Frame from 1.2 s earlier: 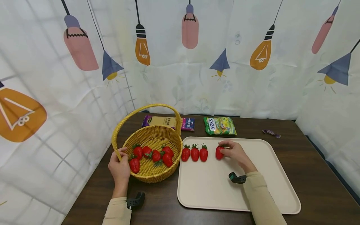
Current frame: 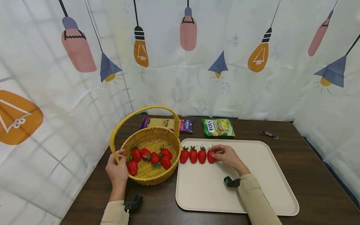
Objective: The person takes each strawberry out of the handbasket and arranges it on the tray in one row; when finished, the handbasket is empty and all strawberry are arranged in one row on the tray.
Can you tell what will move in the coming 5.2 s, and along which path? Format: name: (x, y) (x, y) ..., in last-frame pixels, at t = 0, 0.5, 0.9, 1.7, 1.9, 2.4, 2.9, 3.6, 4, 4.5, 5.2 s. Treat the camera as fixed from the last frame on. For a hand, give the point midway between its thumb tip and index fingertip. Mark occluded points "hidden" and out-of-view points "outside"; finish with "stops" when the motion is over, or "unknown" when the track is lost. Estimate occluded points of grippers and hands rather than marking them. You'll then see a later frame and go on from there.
red strawberry: (165, 162) (165, 162) (165, 162) (165, 162) (165, 162) (165, 162) (161, 168) (155, 173) (154, 173) (152, 169) (166, 152)
right hand: (207, 154) (208, 153) (213, 144) (170, 143) (161, 145) (153, 156) (151, 164) (145, 173) (144, 175) (144, 170) (159, 151)

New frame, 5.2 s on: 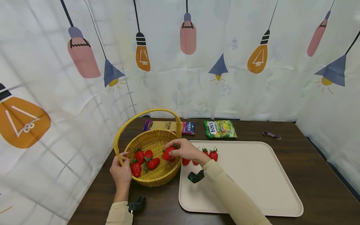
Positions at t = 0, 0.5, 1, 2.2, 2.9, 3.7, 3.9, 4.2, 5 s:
red strawberry: (169, 153) (187, 151) (207, 150) (226, 156) (223, 158) stops
right hand: (161, 152) (181, 150) (201, 147) (222, 153) (219, 155) (219, 154) (221, 152) (225, 142) (183, 142)

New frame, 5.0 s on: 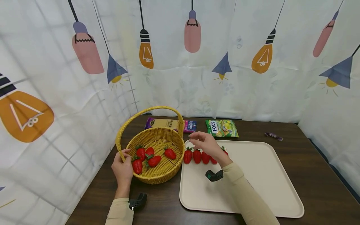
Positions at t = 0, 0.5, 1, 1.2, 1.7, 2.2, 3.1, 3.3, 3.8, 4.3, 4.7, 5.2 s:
red strawberry: (170, 154) (170, 154) (170, 154) (168, 156) (163, 160) (161, 161) (160, 160) (160, 157) (172, 153) (194, 155) (211, 149) (227, 146)
right hand: (185, 140) (161, 145) (158, 149) (157, 151) (153, 160) (152, 165) (150, 161) (150, 158) (164, 152) (186, 153) (205, 149) (223, 144)

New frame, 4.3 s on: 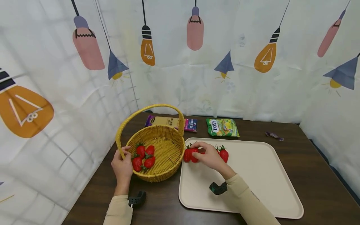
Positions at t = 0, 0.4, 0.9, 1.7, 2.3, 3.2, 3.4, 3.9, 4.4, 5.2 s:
red strawberry: (194, 154) (211, 149) (228, 146) (238, 155) (233, 156) stops
right hand: (186, 152) (205, 149) (223, 144) (233, 153) (229, 154) (229, 154) (231, 152) (236, 140) (202, 141) (154, 150)

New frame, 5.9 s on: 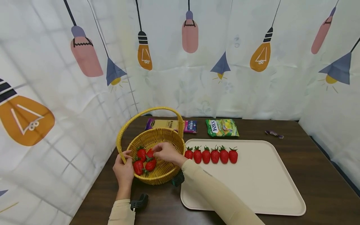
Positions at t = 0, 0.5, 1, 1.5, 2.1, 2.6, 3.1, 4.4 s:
red strawberry: (150, 165) (150, 165) (149, 170) (149, 174) (155, 168) (169, 157) (195, 149) (247, 148)
right hand: (146, 155) (143, 163) (143, 170) (142, 177) (144, 171) (158, 157) (186, 149) (242, 145)

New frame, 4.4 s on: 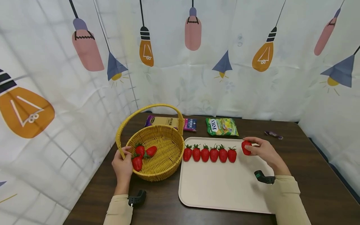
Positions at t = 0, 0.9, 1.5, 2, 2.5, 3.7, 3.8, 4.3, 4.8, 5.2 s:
red strawberry: (246, 148) (249, 155) (244, 155) (241, 156) stops
right hand: (241, 145) (244, 152) (239, 153) (238, 153) (239, 152) (210, 145) (201, 145) (164, 150) (146, 152) (133, 158)

